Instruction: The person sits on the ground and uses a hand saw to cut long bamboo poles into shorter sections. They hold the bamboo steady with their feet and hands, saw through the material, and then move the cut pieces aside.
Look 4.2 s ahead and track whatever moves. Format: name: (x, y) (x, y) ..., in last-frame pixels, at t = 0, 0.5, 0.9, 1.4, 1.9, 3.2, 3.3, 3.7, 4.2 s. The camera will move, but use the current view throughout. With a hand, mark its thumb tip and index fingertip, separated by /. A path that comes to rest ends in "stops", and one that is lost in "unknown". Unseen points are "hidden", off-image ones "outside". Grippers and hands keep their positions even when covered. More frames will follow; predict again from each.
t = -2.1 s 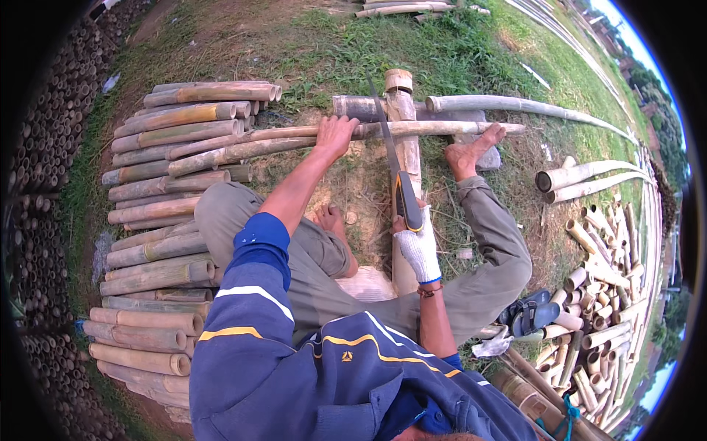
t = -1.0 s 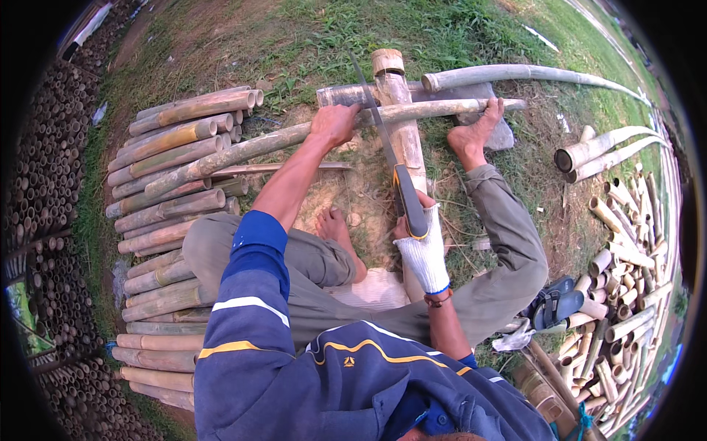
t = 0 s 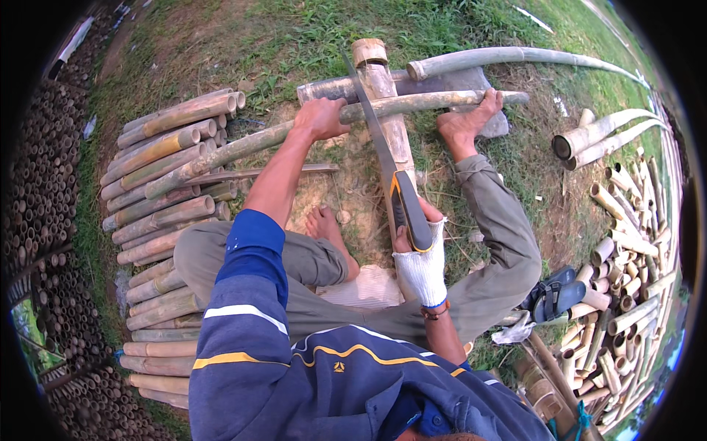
hand saw with yellow and black handle: (389, 165) (364, 108) (390, 210) (383, 183) (372, 143) (385, 198) (392, 217) (372, 152) (364, 94)
right hand: (399, 232)/(416, 198) (368, 164)/(382, 132) (404, 286)/(418, 249) (396, 264)/(407, 229) (381, 213)/(394, 178) (393, 263)/(407, 227) (403, 288)/(417, 253) (380, 217)/(393, 182) (366, 153)/(380, 124)

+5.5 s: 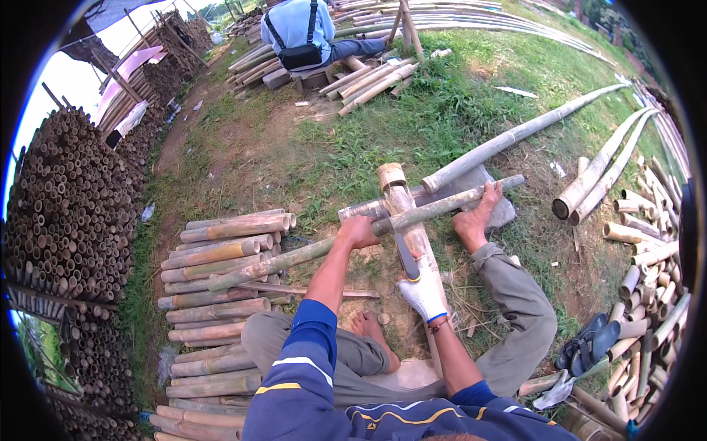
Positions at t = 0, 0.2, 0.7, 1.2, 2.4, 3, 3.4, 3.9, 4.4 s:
hand saw with yellow and black handle: (401, 243) (427, 309) (401, 254) (394, 208) (396, 216) (401, 234) (422, 309) (407, 266) (392, 221)
right hand: (403, 281)/(410, 255) (436, 362)/(443, 334) (420, 304)/(425, 278) (403, 254)/(408, 230) (405, 265)/(411, 240) (408, 278)/(417, 252) (435, 361)/(443, 331) (420, 322)/(428, 294) (404, 273)/(411, 249)

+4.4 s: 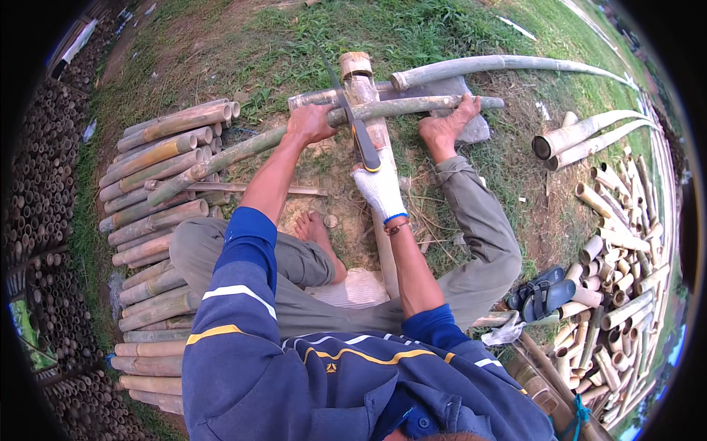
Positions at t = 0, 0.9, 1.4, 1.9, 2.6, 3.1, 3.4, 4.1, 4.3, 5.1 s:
hand saw with yellow and black handle: (351, 119) (373, 194) (347, 150) (348, 169) stops
green bamboo pole: (243, 149) (237, 159) (236, 146) (295, 158) (297, 157) (323, 154) (343, 153) (452, 153) (425, 140) (402, 110)
thin grey bamboo end section: hidden hidden (421, 105) (424, 107) (440, 162) hidden hidden hidden hidden hidden
left hand: (333, 132)/(330, 110) (347, 133)/(346, 110) (315, 122)/(311, 97) (292, 174)/(289, 148) (295, 169)/(289, 126) (270, 136)/(259, 107) (235, 76)/(218, 52) (453, 182)/(466, 88) (405, 173)/(407, 76) (315, 141)/(317, 114)
right hand: (359, 178)/(370, 152) (389, 258)/(403, 226) (345, 215)/(350, 186) (371, 137)/(389, 133) (425, 173)/(413, 176) (650, 320)/(652, 303) (491, 258)/(503, 246) (283, 194)/(327, 145) (342, 147)/(353, 128) (360, 195)/(366, 185)

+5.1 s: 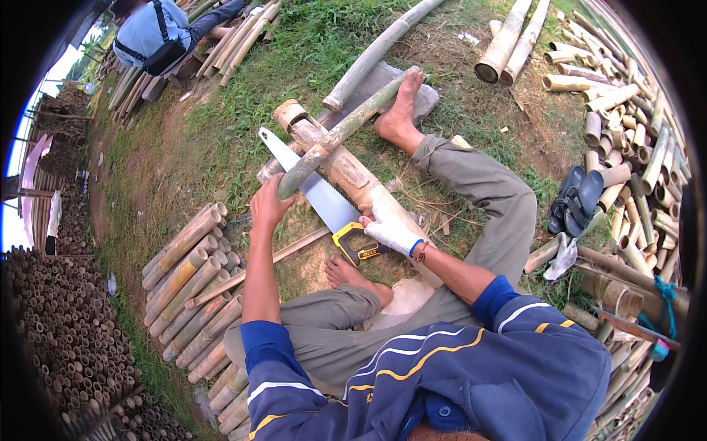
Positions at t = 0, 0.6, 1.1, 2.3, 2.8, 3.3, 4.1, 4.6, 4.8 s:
hand saw with yellow and black handle: (326, 202) (327, 203) (329, 206) (329, 206) (329, 206) (329, 206) (328, 210) (348, 262) (374, 294)
green bamboo pole: (342, 130) (331, 151) stops
flat split bamboo strip: (276, 256) (256, 270) (242, 268) (340, 172) (347, 130) (341, 134) (313, 156) stops
left hand: (295, 199)/(282, 177) (288, 263)/(279, 241) (257, 263)/(251, 251) (268, 217)/(254, 193) (291, 188)/(285, 182) (296, 190)/(284, 184) (295, 189)/(281, 180) (289, 181)/(282, 179) (282, 183)/(277, 181)
right hand: (359, 221)/(359, 209) (357, 257)/(351, 240) (346, 253)/(335, 232) (337, 112)/(332, 113) (372, 99)/(373, 99) (370, 103)/(371, 111) (368, 264)/(362, 251) (413, 316)/(398, 295) (459, 330)/(443, 303)

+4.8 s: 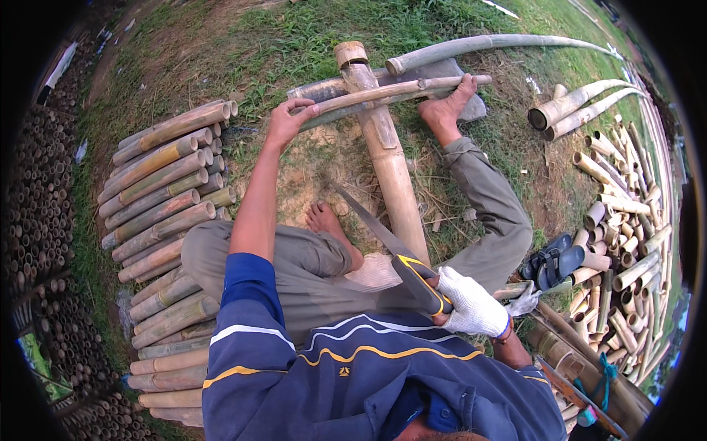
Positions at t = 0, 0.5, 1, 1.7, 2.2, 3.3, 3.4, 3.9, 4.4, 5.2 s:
hand saw with yellow and black handle: (392, 245) (406, 211) (351, 165) (350, 157) (355, 160) (384, 127) (379, 126) (387, 124) (398, 140) (390, 135)
green bamboo pole: (381, 103) (381, 103) (380, 103) (382, 102) (383, 102) (399, 92) (400, 91) (402, 93) (412, 93) (401, 91)
flat split bamboo strip: (392, 89) (388, 93) (394, 90) (397, 88) (400, 88) (421, 73) stops
left hand: (319, 107)/(312, 104) (276, 96)/(287, 102) (294, 101)/(302, 120) (308, 106)/(296, 119) (306, 108)/(296, 121) (334, 118)/(314, 106) (330, 130)/(310, 102) (318, 120)/(319, 110) (329, 119)/(329, 109) (320, 122)/(317, 111)
right hand: (432, 320)/(427, 288) (466, 310)/(470, 285) (362, 253)/(366, 220) (353, 232)/(362, 205) (356, 232)/(361, 205) (383, 197)/(391, 176) (380, 198)/(388, 175) (385, 205)/(395, 179) (403, 228)/(408, 199) (390, 215)/(397, 183)

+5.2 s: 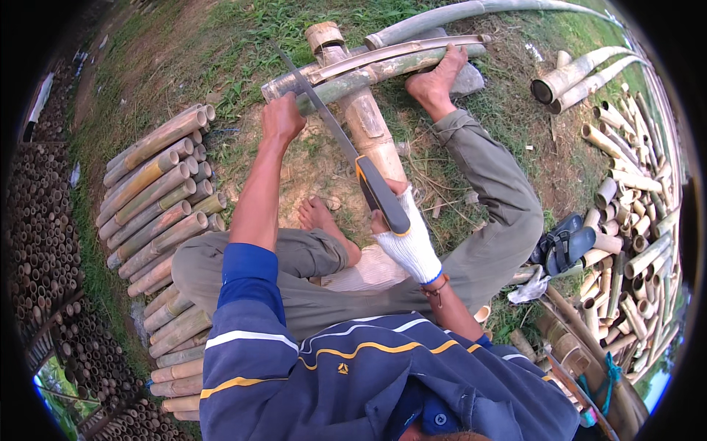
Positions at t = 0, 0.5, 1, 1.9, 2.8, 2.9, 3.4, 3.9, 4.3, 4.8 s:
hand saw with yellow and black handle: (348, 149) (371, 194) (362, 187) (316, 92) (350, 166) (366, 192) (335, 148) (318, 95) (338, 148) (370, 192)
right hand: (376, 216)/(380, 182) (392, 265)/(401, 230) (387, 256)/(395, 219) (351, 174)/(355, 142) (369, 246)/(378, 208) (394, 273)/(403, 237) (365, 224)/(369, 188) (338, 155)/(347, 124) (372, 224)/(377, 187) (397, 267)/(405, 232)

